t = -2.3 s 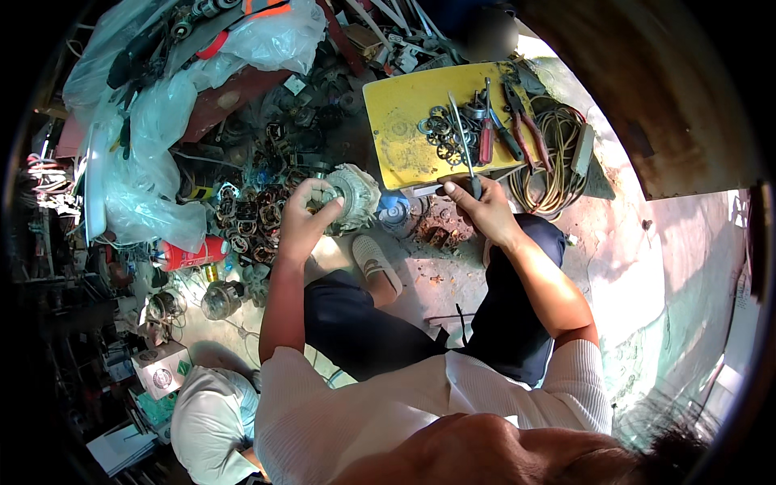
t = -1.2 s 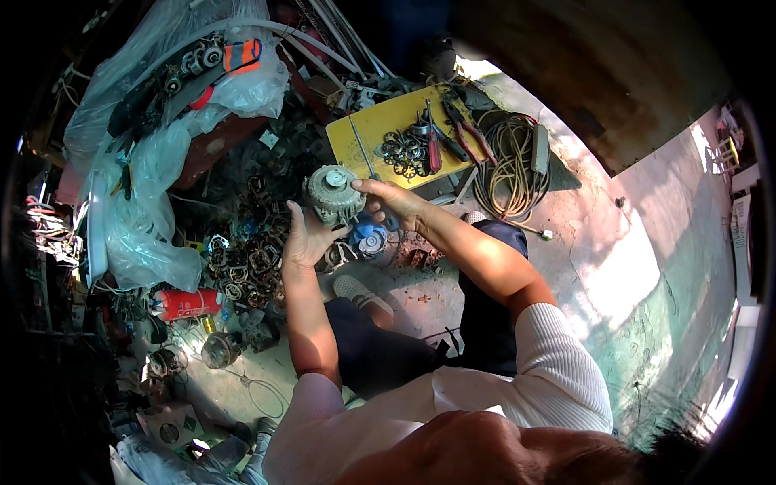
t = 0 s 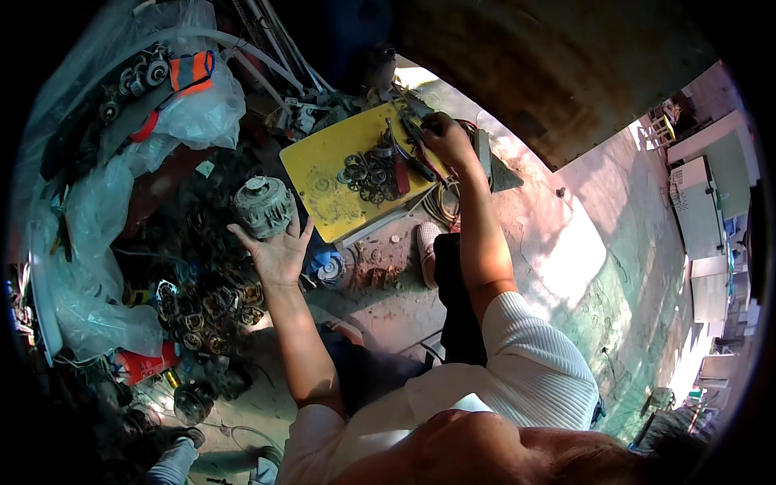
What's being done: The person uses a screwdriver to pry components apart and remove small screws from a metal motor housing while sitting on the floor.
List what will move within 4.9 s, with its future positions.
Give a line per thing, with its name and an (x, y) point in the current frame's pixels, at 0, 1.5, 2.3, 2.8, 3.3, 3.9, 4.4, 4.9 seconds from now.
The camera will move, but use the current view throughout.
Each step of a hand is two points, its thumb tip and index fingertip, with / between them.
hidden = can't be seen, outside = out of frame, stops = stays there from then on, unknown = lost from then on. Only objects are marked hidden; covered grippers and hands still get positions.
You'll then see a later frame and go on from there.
grey metal motor housing: (263, 206) (267, 217) (281, 216) (335, 255) (360, 277) (367, 278) (366, 286) (377, 289)
long screwdriver with dark green handle: (418, 119) (410, 132) (364, 137) (389, 279) (409, 311) (412, 312) (404, 314) (422, 302)
left hand: (228, 226)/(266, 196) (234, 234)/(264, 216) (250, 228)/(277, 205) (309, 242)/(327, 228) (347, 263)/(357, 257) (357, 259)/(364, 258) (356, 264)/(366, 269) (366, 267)/(377, 270)
right hand: (421, 133)/(423, 120) (415, 146)/(421, 143) (401, 152)/(398, 152) (426, 295)/(413, 273) (434, 316)/(420, 295) (424, 315)/(410, 291) (412, 318)/(402, 301) (425, 305)/(420, 287)

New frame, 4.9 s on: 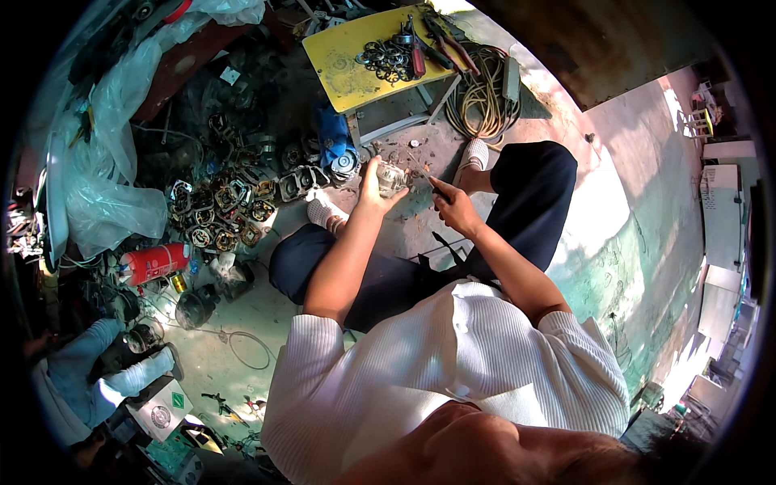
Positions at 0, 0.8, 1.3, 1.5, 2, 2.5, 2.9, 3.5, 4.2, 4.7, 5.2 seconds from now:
grey metal motor housing: (388, 179) (327, 95) (319, 92) (313, 92) (310, 92) (305, 96) (301, 98) (297, 105) (285, 100) (286, 82) (305, 69)
long screwdriver with dark green handle: (430, 186) (440, 32) (422, 21) (422, 21) (422, 21) (411, 11) outside outside (138, 14) outside (428, 27)
red-handled screwdriver: (417, 55) (417, 55) (419, 56) (416, 56) (445, 46) (460, 54) stops
left hand: (378, 154)/(390, 161) (304, 76)/(333, 73) (290, 76)/(323, 73) (287, 75)/(319, 72) (281, 75)/(314, 71) (273, 82)/(304, 80) (271, 84)/(300, 82) (271, 90)/(294, 90) (254, 90)/(276, 91) (258, 69)/(281, 70) (270, 58)/(307, 56)
right hand: (435, 198)/(432, 180) (449, 48)/(452, 39) (416, 47)/(430, 49) (414, 49)/(431, 54) (436, 25)/(432, 38) (405, 30)/(420, 25) (408, 20)/(421, 17) outside (163, 6)/outside outside (429, 51)/(434, 44)

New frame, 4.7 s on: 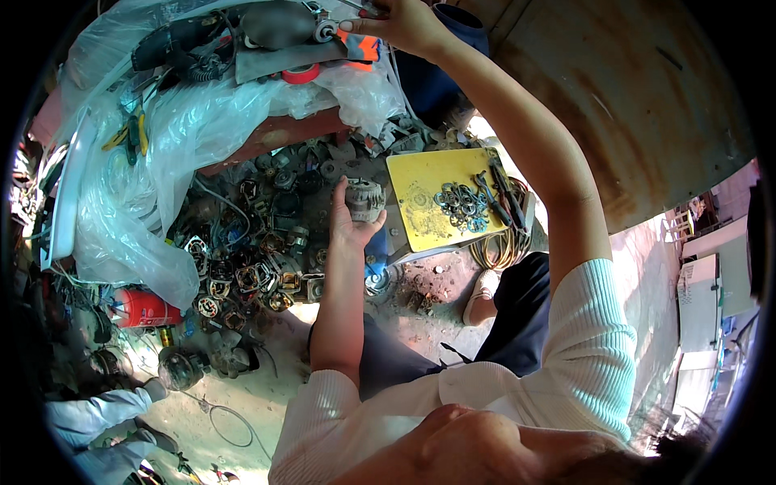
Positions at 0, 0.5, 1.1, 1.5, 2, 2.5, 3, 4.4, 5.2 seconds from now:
grey metal motor housing: (364, 200) (385, 194) (402, 198) (407, 198) (413, 203) (423, 199) (423, 195) (420, 199) (403, 195)
long screwdriver with dark green handle: (361, 7) (497, 183) (493, 177) hidden hidden hidden hidden hidden hidden
ratchet wrench with dark handle: (492, 201) (492, 201) (481, 190) (481, 187) (481, 186) (467, 188) (462, 193) (451, 195) (439, 198)
left hand: (342, 177)/(357, 183) (358, 170)/(386, 177) (368, 173)/(398, 176) (370, 172)/(397, 174) (398, 180)/(411, 180) (436, 196)/(415, 180) (442, 198)/(408, 172) (402, 178)/(402, 175) (385, 180)/(393, 174)
right hand: (351, 29)/(375, 24) (493, 206)/(496, 198) (487, 201)/(492, 192) (480, 194)/(487, 192) (487, 192)/(492, 189) (474, 197)/(464, 185) (472, 197)/(460, 189) (456, 199)/(443, 194) (448, 209)/(440, 193)

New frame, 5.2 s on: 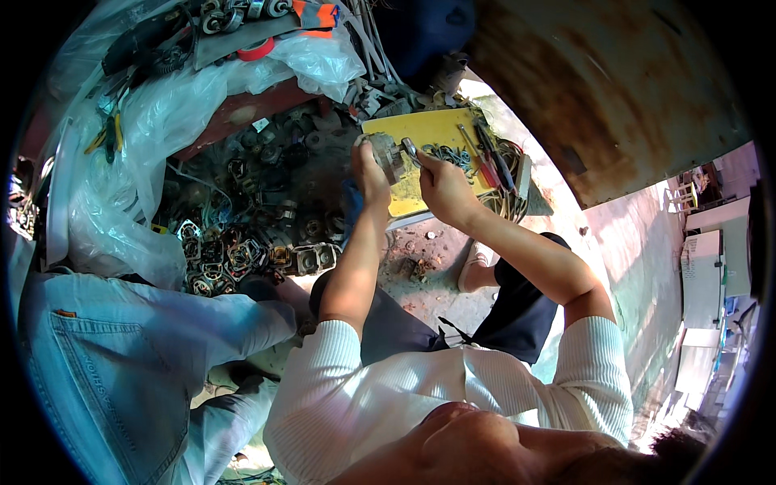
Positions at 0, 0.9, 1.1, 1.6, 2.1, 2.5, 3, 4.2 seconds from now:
grey metal motor housing: (384, 158) (396, 165) (415, 173) (405, 174) (400, 166) (403, 168) (410, 164) (410, 170)
ratchet wrench with dark handle: (417, 159) (427, 164) (446, 158) (447, 156) (433, 136) (430, 133) (433, 133) (431, 148)
left hand: (364, 144)/(372, 137) (372, 143)/(382, 139) (403, 148)/(400, 147) (424, 197)/(382, 157) (420, 188)/(377, 147) (421, 191)/(387, 140) (424, 183)/(394, 143) (422, 186)/(399, 147)
right hand: (426, 169)/(418, 153) (436, 171)/(429, 158) (447, 160)/(449, 171) (440, 153)/(444, 157) (425, 134)/(427, 140) (427, 134)/(425, 138) (436, 139)/(434, 141) (447, 154)/(451, 153)

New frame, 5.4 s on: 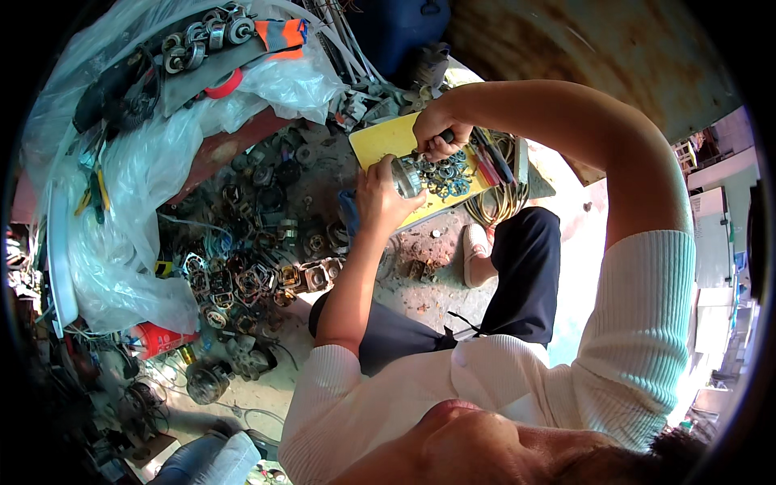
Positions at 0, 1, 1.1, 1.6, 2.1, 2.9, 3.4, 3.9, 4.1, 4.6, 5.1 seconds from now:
grey metal motor housing: (405, 176) (395, 171) (386, 171) (404, 175) (402, 173) (397, 173) (398, 173) (400, 174) (392, 173) stops
ratchet wrench with dark handle: (430, 145) (411, 150) (402, 153) (423, 168) (430, 152) (417, 157) (415, 166) (424, 146) (419, 150) (410, 161) (411, 158)
left hand: (420, 192)/(392, 155) (412, 184)/(379, 154) (410, 179)/(376, 148) (414, 189)/(393, 152) (415, 187)/(388, 149) (414, 185)/(386, 149) (413, 189)/(384, 152) (420, 197)/(381, 151) (419, 196)/(377, 150) stops
right hand: (424, 155)/(425, 156) (418, 167)/(415, 161) (414, 165)/(406, 159) (430, 179)/(424, 161) (418, 152)/(424, 152) (423, 164)/(415, 166) (422, 182)/(418, 156) (408, 146)/(416, 153) (411, 148)/(411, 157) (417, 172)/(409, 155) (410, 165)/(410, 167)

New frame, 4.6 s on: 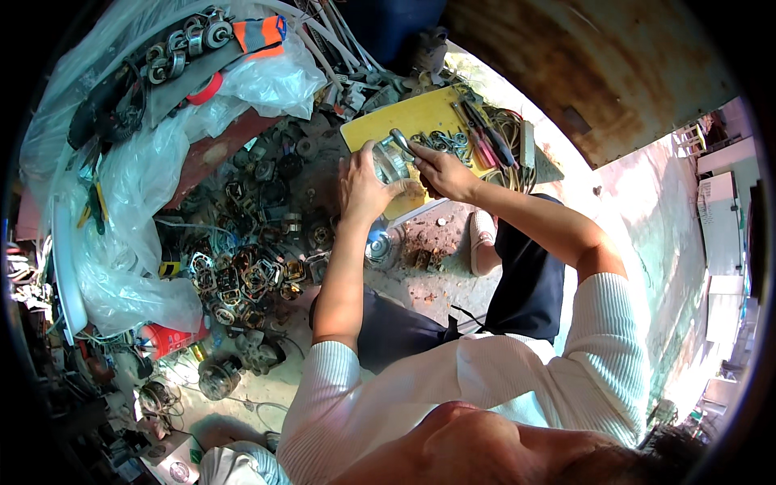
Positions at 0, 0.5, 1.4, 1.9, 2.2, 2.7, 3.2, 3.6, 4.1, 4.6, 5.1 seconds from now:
ratchet wrench with dark handle: (409, 149) (409, 147) (408, 147) (412, 146) (410, 143) (416, 142) (413, 143) (424, 160) (424, 148) (404, 140) (397, 138)
left hand: (417, 186)/(372, 141) (416, 187)/(370, 143) (415, 176)/(374, 139) (416, 176)/(376, 140) (416, 171)/(379, 141) (384, 158)/(384, 143) (414, 177)/(381, 149) (417, 192)/(382, 149) (421, 192)/(381, 150) (416, 187)/(376, 151) (411, 182)/(372, 151)
right hand: (417, 160)/(408, 143) (409, 153)/(409, 156) (414, 175)/(413, 145) (420, 160)/(417, 147) (421, 159)/(415, 139) (419, 154)/(409, 129) (416, 153)/(406, 132) (415, 157)/(411, 154) (406, 146)/(417, 152) (412, 151)/(425, 153) (406, 151)/(407, 151)

